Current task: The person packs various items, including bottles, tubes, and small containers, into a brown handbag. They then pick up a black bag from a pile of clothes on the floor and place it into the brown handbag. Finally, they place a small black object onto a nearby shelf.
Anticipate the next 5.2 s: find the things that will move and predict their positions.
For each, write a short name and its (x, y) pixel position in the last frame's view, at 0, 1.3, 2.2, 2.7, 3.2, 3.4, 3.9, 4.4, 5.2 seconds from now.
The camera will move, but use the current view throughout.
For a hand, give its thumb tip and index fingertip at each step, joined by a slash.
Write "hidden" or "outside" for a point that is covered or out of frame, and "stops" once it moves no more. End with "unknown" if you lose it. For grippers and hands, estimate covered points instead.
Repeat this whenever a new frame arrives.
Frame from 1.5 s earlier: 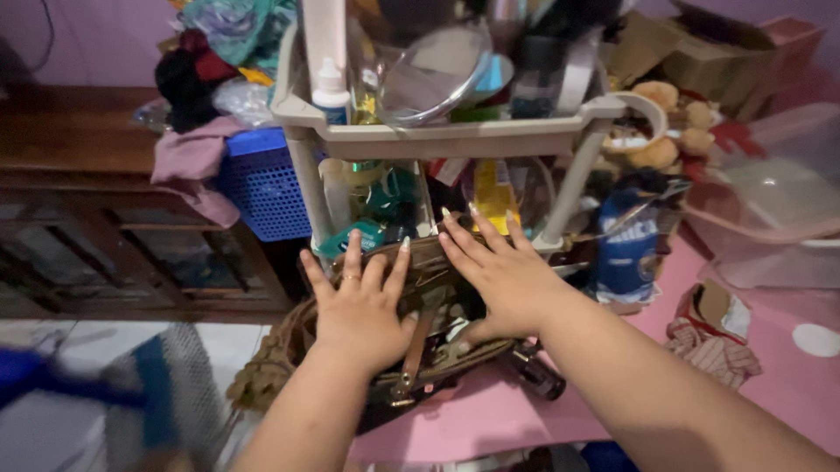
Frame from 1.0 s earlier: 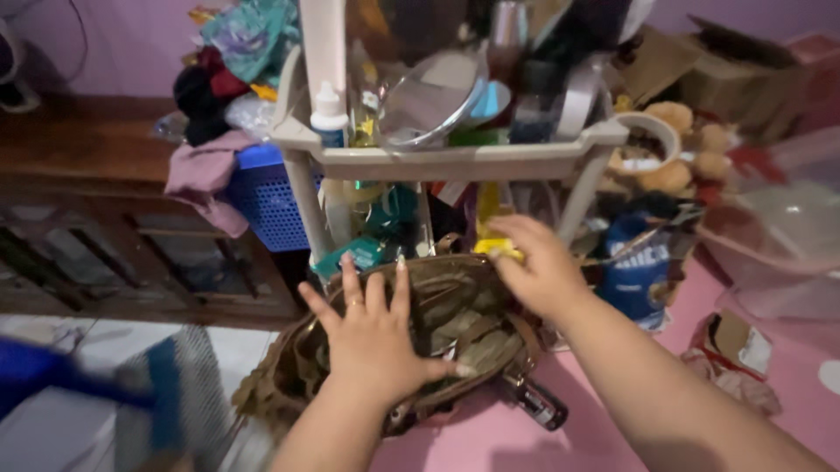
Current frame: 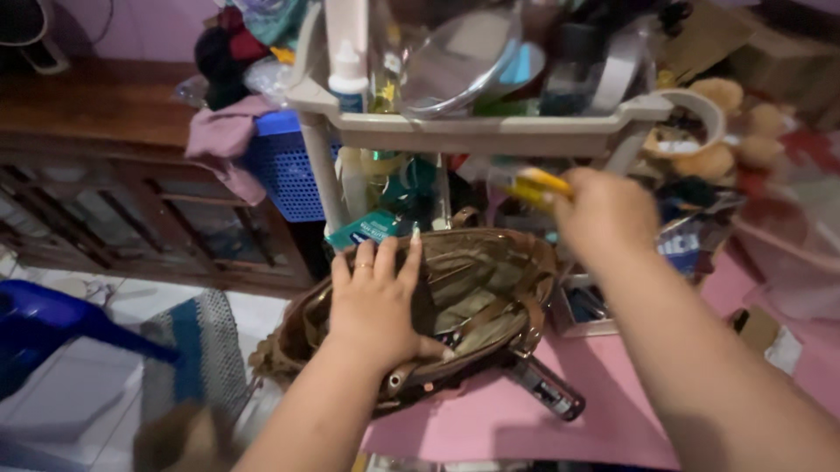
brown handbag: (420, 315) (498, 350) (735, 403) (662, 358) (661, 353) (649, 361) (664, 369) (664, 371) (602, 345)
yellow tube: (532, 187) (711, 332) stops
dark glossy bottle with label: (549, 388) (549, 388) (549, 388) (561, 363) (573, 339) (577, 330) (767, 360) (739, 383) (569, 307)
left hand: (442, 358)/(412, 232) (468, 298)/(466, 298) (683, 323)/(667, 312) (545, 312)/(541, 316) (527, 342)/(518, 333) (536, 330)/(527, 313) (627, 328)/(618, 314) (630, 360)/(638, 305) (518, 330)/(508, 289)
right hand: (549, 197)/(563, 188) (578, 388)/(571, 376) (699, 398)/(721, 383) (634, 411)/(635, 301) (621, 401)/(630, 298) (608, 395)/(622, 297) (596, 389)/(579, 332) (627, 391)/(627, 341) (529, 365)/(523, 324)

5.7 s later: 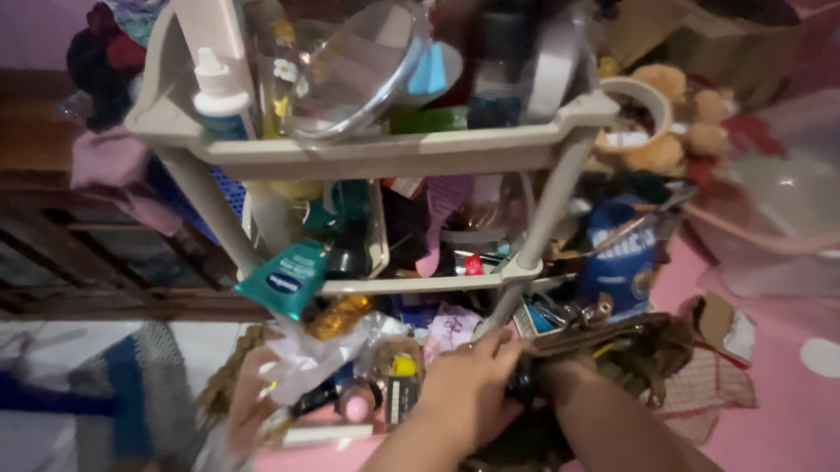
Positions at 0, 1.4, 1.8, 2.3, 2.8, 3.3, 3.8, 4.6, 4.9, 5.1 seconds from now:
brown handbag: (577, 387) (570, 382) (559, 370) (559, 370) (559, 370) (559, 370) (596, 376) (572, 350) stops
dark glossy bottle with label: (521, 378) (515, 382) (489, 392) hidden hidden hidden hidden hidden hidden hidden
dark red and black box: hidden hidden hidden (399, 216) (523, 255) (489, 351) (470, 388) hidden hidden hidden
small red and white box: (404, 186) (404, 186) (404, 186) (404, 186) (404, 186) (404, 186) (404, 186) (404, 186) (403, 229) (404, 226)
small black bottle: (346, 256) (346, 256) (346, 256) (346, 256) (346, 256) (346, 256) (346, 256) (346, 256) (346, 247) (338, 241)
left hand: (515, 413)/(524, 344) (521, 388)/(491, 300) (486, 380)/(467, 315) (434, 406)/(431, 342) (432, 394)/(462, 376) (492, 393)/(464, 347) (464, 423)/(445, 400) (418, 391)/(428, 375) (361, 305)/(356, 273) (365, 268)/(326, 223)
right hand: (523, 372)/(525, 350) (539, 395)/(526, 367) (544, 340)/(546, 338) (386, 270)/(393, 226) (590, 244)/(559, 234) (497, 416)/(480, 334) (505, 401)/(470, 364) (421, 257)/(427, 243) (403, 240)/(382, 184) (405, 233)/(400, 191)

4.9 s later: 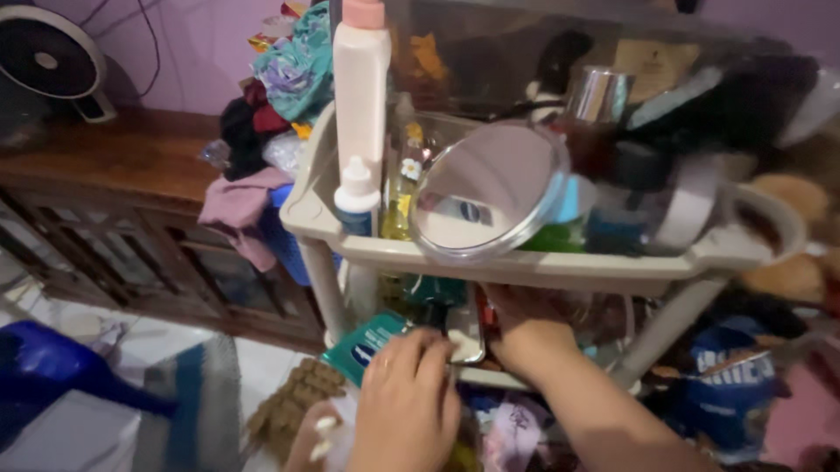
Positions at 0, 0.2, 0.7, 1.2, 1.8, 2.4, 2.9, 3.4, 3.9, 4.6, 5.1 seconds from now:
small red and white box: (488, 312) (487, 306) (578, 373) outside outside outside stops
small black bottle: (429, 321) (420, 310) (503, 372) outside outside hidden hidden hidden hidden hidden hidden
dark bottle with white cap: (369, 469) (369, 469) (369, 469) (369, 469) (369, 469) (369, 469) hidden hidden hidden hidden (398, 456)
small bottle with pink cap: outside outside outside outside outside outside outside hidden hidden hidden (471, 427)
left hand: (442, 394)/(442, 359) (449, 352)/(417, 300) (526, 409)/(491, 342) outside/(644, 470) outside outside (350, 462)/(340, 447) (366, 464)/(367, 461) outside/(370, 462) outside/(367, 444) outside/(383, 460)
right hand: (489, 327)/(476, 267) (491, 318)/(491, 274) (585, 418)/(585, 339) outside outside/(671, 461) outside outside outside outside outside/(437, 455) (474, 464)/(456, 416)

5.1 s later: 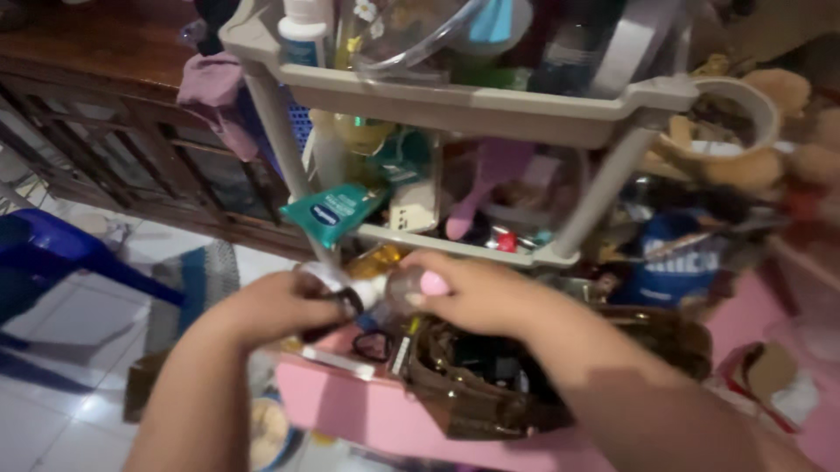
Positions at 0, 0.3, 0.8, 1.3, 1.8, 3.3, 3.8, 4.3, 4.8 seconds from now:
brown handbag: (551, 367) (551, 367) (551, 367) (551, 367) (551, 367) (551, 367) (558, 361) (527, 305) (527, 305)
dark bottle with white cap: (348, 300) (498, 333) (517, 358) (509, 359) stops
small bottle with pink cap: (420, 286) (577, 321) (537, 370) (540, 376) stops
green Vaseline tube: (331, 211) (331, 211) (331, 211) (331, 211) (342, 202) (602, 359) (573, 393) hidden hidden
dark green tube: (404, 155) (404, 155) (404, 155) (404, 155) (391, 174) hidden hidden hidden hidden
left hand: (350, 313)/(339, 311) (516, 368)/(501, 323) (507, 387)/(484, 374) (467, 333)/(445, 327) (328, 239)/(340, 197) (576, 322)/(572, 311) (550, 357)/(563, 327) (422, 219)/(410, 194) (395, 197)/(375, 183)
right hand: (414, 305)/(404, 271) (561, 338)/(537, 318) (533, 394)/(521, 368) (480, 261)/(487, 257) (391, 189)/(402, 127) (599, 368)/(594, 333) (602, 350)/(604, 354) (481, 240)/(490, 240) (417, 188)/(434, 173)

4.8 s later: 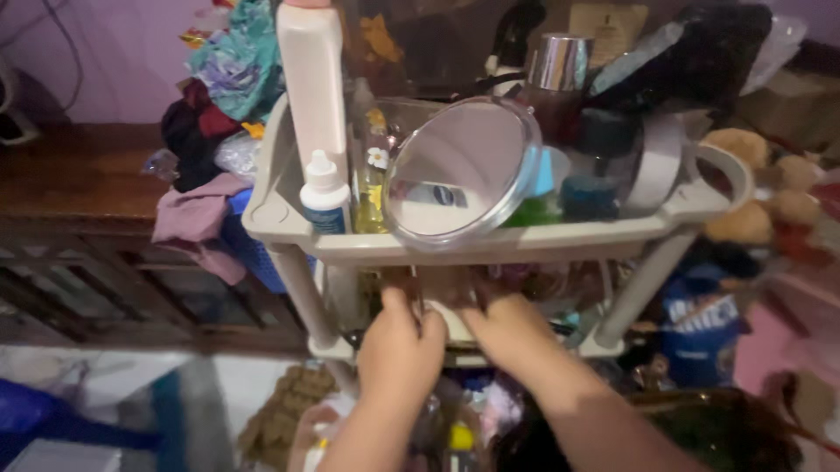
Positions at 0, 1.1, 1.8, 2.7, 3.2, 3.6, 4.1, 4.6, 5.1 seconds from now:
brown handbag: (643, 435) (658, 447) stops
cream smartphone: (446, 308) (709, 437) hidden hidden hidden hidden hidden hidden hidden
clear bottle with yellow cap: hidden hidden hidden (529, 326) (724, 451) (702, 457) hidden hidden hidden
frosted bottle with cream cap: (346, 295) hidden hidden (426, 345) (612, 438) (639, 440) (589, 418) hidden hidden
left hand: (431, 312)/(405, 299) (595, 441)/(591, 419) (414, 315)/(359, 280) (442, 365)/(460, 333) outside/(637, 451) outside/(632, 443) (579, 439)/(570, 423) (412, 333)/(415, 316) (425, 329)/(416, 316)
right hand: (453, 300)/(461, 274) (638, 430)/(639, 417) (408, 306)/(412, 276) (535, 351)/(510, 317) outside/(644, 412) (693, 462)/(669, 420) (645, 436)/(638, 412) (451, 299)/(444, 279) (446, 294)/(445, 260)

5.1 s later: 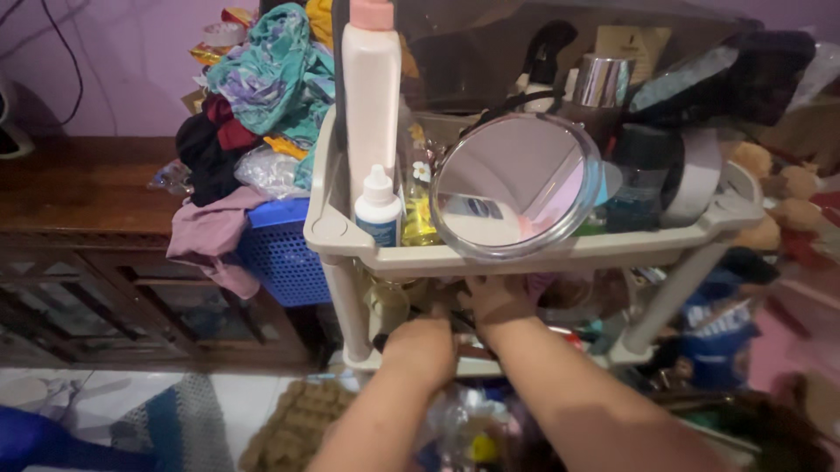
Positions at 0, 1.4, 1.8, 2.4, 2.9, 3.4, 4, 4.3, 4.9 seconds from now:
lilac tube with white cap: hidden (589, 327) (666, 407) (654, 404) hidden hidden hidden hidden hidden
round black compact: hidden hidden (542, 334) (542, 334) (542, 334) (519, 327) (494, 319) (505, 309) (589, 401)
left hand: (450, 341)/(438, 329) (569, 388)/(549, 322) (677, 468)/(635, 431) (659, 466)/(609, 423) outside/(585, 422) (477, 381)/(457, 374) (460, 353)/(444, 322) (500, 326)/(481, 327) (576, 406)/(568, 379)
right hand: (465, 305)/(463, 271) (657, 306)/(638, 280) (713, 438)/(676, 385) (696, 430)/(665, 385) (653, 408)/(636, 388) (490, 354)/(506, 329) (494, 328)/(492, 289) (524, 302)/(508, 284) (608, 406)/(586, 375)

